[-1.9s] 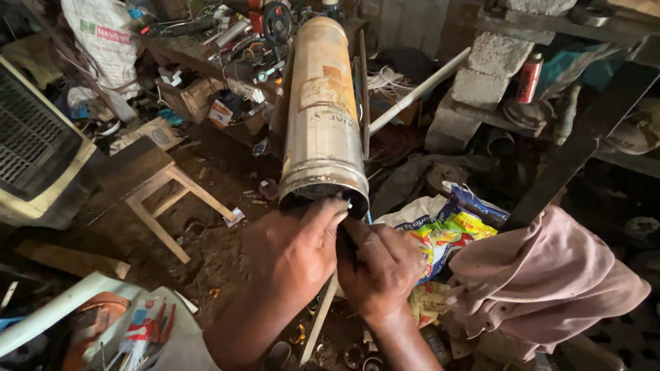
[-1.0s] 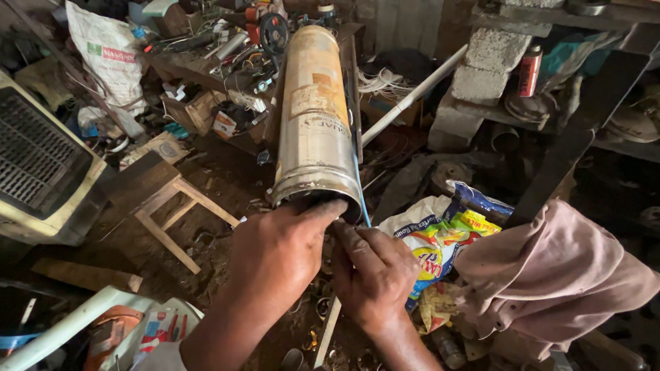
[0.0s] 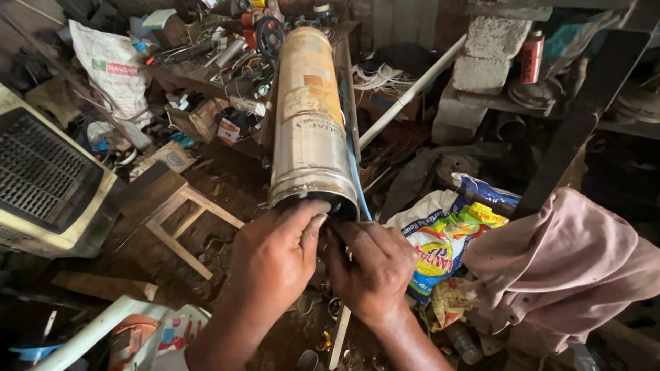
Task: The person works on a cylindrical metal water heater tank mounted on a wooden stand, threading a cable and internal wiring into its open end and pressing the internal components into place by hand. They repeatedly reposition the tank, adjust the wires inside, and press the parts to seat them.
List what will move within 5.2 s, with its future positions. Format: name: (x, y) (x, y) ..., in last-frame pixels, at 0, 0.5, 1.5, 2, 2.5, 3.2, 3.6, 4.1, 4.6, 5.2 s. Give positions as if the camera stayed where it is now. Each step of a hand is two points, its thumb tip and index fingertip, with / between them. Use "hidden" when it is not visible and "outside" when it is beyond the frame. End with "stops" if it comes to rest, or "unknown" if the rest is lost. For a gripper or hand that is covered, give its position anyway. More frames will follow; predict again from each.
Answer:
cylindrical metal tank: (310, 120) (311, 120) (324, 121) stops
left hand: (319, 219)/(324, 205) (318, 220)/(320, 206) (319, 224)/(325, 211) (323, 224)/(329, 210) (326, 224)/(332, 210) (329, 223)/(331, 211) (326, 230)/(326, 212) (328, 226)/(326, 213) (326, 233)/(321, 217) (323, 234)/(317, 216)
right hand: (333, 234)/(337, 224) (331, 241)/(338, 223) (335, 244)/(344, 226) (333, 246)/(344, 224) (338, 248)/(343, 223) (339, 248)/(343, 226) (339, 252)/(341, 225) (336, 263)/(339, 223) (338, 260)/(339, 222) (307, 276)/(324, 244)

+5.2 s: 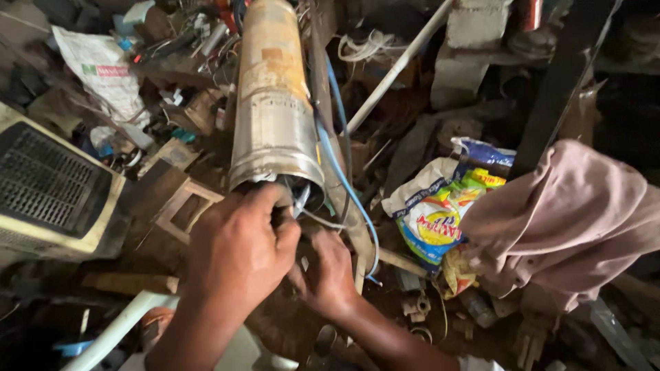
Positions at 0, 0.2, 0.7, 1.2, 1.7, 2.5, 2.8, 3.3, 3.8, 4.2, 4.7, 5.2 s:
cylindrical metal tank: (273, 95) (273, 100) (258, 97) (241, 97) (230, 100) (229, 104) (225, 107) (238, 106) (231, 103) (225, 101) (209, 109) (210, 106)
left hand: (289, 217)/(280, 198) (288, 220)/(279, 197) (298, 232)/(280, 196) (298, 226)/(280, 194) (284, 219)/(278, 217) (285, 231)/(296, 242) (261, 219)/(257, 226) (282, 222)/(267, 222) (279, 204)/(220, 123) (276, 214)/(220, 126) (263, 212)/(217, 128) (249, 207)/(198, 130)
right hand: (289, 259)/(301, 226) (292, 253)/(311, 232) (323, 211)/(319, 195) (312, 206)/(295, 194) (308, 216)/(304, 215) (304, 206)/(299, 209) (302, 208)/(299, 209) (309, 216)/(308, 217) (316, 212)/(309, 208) (317, 229)/(304, 203) (286, 220)/(268, 210) (299, 212)/(293, 211)

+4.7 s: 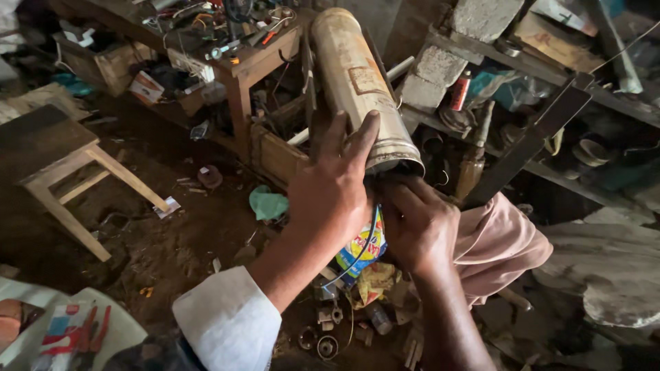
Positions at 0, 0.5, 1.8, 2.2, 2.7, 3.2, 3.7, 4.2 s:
cylindrical metal tank: (358, 91) (355, 88) (355, 95) (345, 79) (342, 90) (348, 93) (355, 95) (363, 99)
left hand: (356, 187)/(373, 109) (356, 179)/(373, 106) (357, 136)/(360, 101) (424, 100)/(414, 100) (341, 198)/(350, 174) (354, 185)/(352, 171) (348, 191)/(347, 176) (350, 171)/(348, 158)
right hand: (388, 196)/(382, 184) (390, 193)/(391, 190) (409, 219)/(413, 210) (358, 186)/(370, 179) (362, 187)/(370, 182) (356, 187)/(397, 180) (352, 186)/(375, 180) (354, 200)/(360, 190)

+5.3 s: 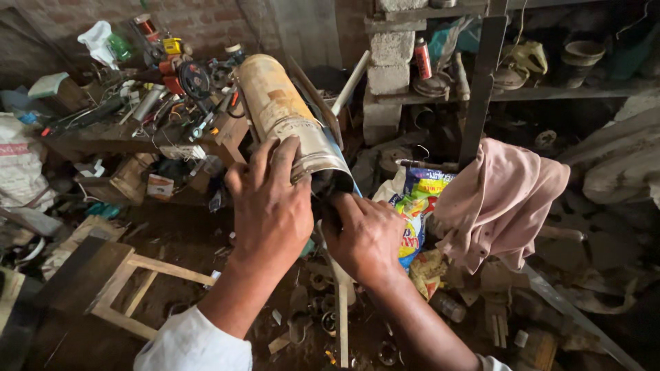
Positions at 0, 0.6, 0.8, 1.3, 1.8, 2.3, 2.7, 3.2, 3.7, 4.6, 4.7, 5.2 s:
left hand: (306, 186)/(302, 181) (306, 189)/(308, 178) (307, 190)/(307, 174) (310, 190)/(309, 174) (309, 192)/(311, 177) (310, 195)/(311, 182) (313, 200)/(311, 191) (313, 202)/(311, 195) (313, 207)/(311, 197) (312, 204)/(306, 196) (311, 205)/(305, 196) (306, 202)/(303, 189)
right hand: (328, 217)/(337, 207) (328, 215)/(334, 204) (339, 221)/(335, 210) (337, 206)/(349, 199) (336, 211)/(339, 202) (335, 209)/(339, 202) (332, 210)/(340, 206) (331, 211)/(336, 207) stops

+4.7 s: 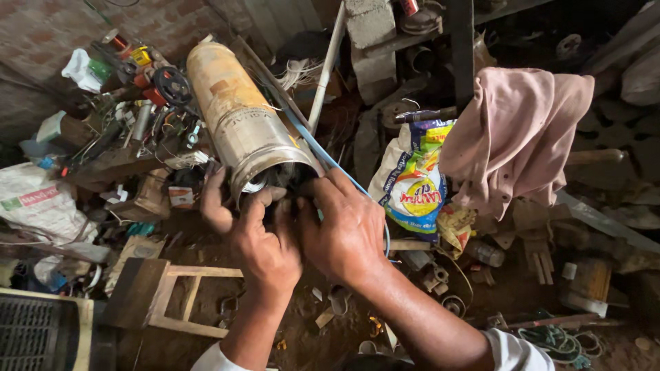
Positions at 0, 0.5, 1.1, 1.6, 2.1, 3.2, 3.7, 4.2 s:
left hand: (286, 199)/(277, 191) (279, 198)/(270, 185) (278, 186)/(265, 182) (278, 182)/(276, 175) (280, 189)/(283, 175) (281, 193)/(276, 184) (280, 194)/(275, 187) (282, 199)/(275, 191)
right hand: (303, 202)/(307, 194) (305, 202)/(307, 195) (303, 210)/(303, 196) (311, 219)/(304, 202) (313, 210)/(301, 195) (301, 212)/(303, 201) (303, 210)/(308, 198) (299, 204)/(305, 193)

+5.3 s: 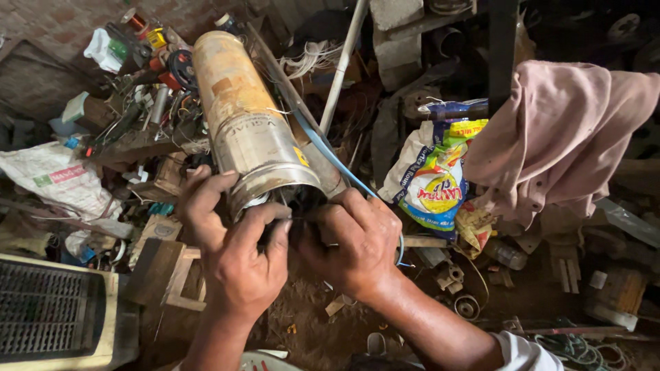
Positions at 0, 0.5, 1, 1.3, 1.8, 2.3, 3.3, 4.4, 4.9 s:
cylindrical metal tank: (245, 120) (246, 119) (244, 121) (245, 121) (242, 115) (242, 114) (247, 109) (253, 103) (253, 98)
left hand: (287, 221)/(280, 211) (287, 221)/(282, 211) (288, 221)/(281, 211) (285, 222)/(280, 210) (279, 213)/(276, 199) (273, 211)/(277, 195) (276, 209)/(276, 189) (287, 203)/(280, 184) (277, 200)/(282, 178)
right hand: (306, 223)/(316, 220) (307, 226)/(315, 219) (306, 225)/(317, 220) (306, 239)/(313, 222) (312, 249)/(314, 226) (327, 263)/(320, 241) (332, 244)/(316, 232) (341, 244)/(331, 229) (324, 234)/(307, 210)

